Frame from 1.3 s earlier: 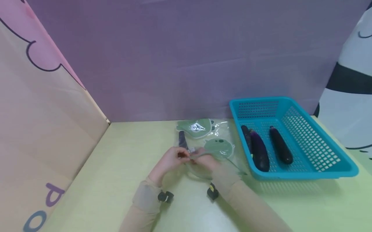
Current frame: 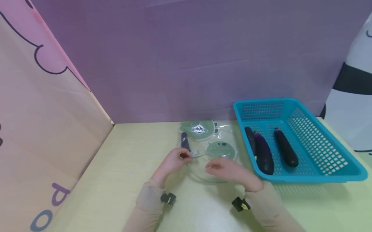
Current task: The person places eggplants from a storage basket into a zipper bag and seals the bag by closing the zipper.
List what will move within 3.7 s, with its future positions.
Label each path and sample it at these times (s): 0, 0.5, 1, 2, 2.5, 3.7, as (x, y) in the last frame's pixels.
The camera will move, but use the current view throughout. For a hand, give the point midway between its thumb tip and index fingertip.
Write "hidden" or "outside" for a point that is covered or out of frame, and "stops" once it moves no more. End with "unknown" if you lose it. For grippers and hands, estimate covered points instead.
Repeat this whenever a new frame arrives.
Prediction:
right hand: (207, 168) (211, 163) (217, 157) (230, 146) (238, 137) (262, 123)

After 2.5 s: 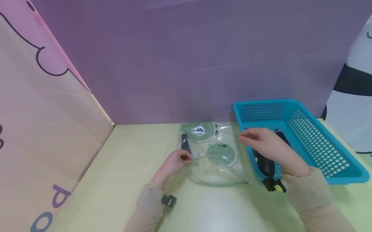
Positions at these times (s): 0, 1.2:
right hand: (239, 138) (262, 124)

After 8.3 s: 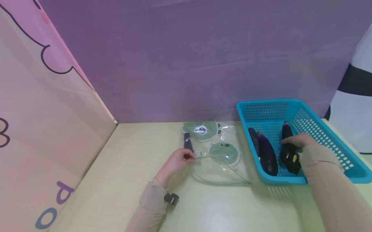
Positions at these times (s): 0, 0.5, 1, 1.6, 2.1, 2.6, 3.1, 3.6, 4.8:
thick dark purple eggplant: hidden hidden (287, 139) (285, 137) (283, 133) (283, 130) (281, 128) (278, 125) (260, 121)

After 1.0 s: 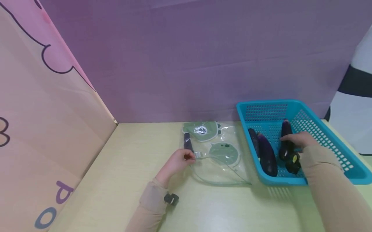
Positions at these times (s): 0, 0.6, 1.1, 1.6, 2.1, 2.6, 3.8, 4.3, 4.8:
thick dark purple eggplant: (287, 140) (285, 138) (283, 133) (283, 131) (281, 128) (278, 125) (260, 121) (249, 127) (242, 133)
right hand: (288, 139) (286, 136) (288, 130) (288, 128) (286, 124) (279, 121) (259, 117) (247, 123) (242, 125)

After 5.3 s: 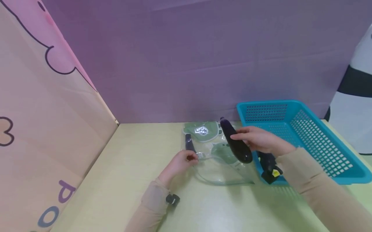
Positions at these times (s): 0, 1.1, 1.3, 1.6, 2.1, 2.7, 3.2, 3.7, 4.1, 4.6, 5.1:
thick dark purple eggplant: (236, 142) (231, 169) (232, 174) (232, 178) (229, 184) (222, 182) (215, 175) (212, 167) (210, 162) (208, 158) (208, 157)
right hand: (232, 135) (225, 162) (225, 167) (225, 171) (223, 177) (216, 177) (211, 172) (210, 162) (211, 157) (210, 153) (209, 152)

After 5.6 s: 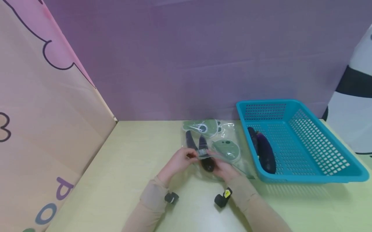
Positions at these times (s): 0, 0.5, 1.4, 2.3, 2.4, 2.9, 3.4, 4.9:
thick dark purple eggplant: (205, 153) (205, 151) (204, 148) (203, 146) (203, 145) (201, 146) stops

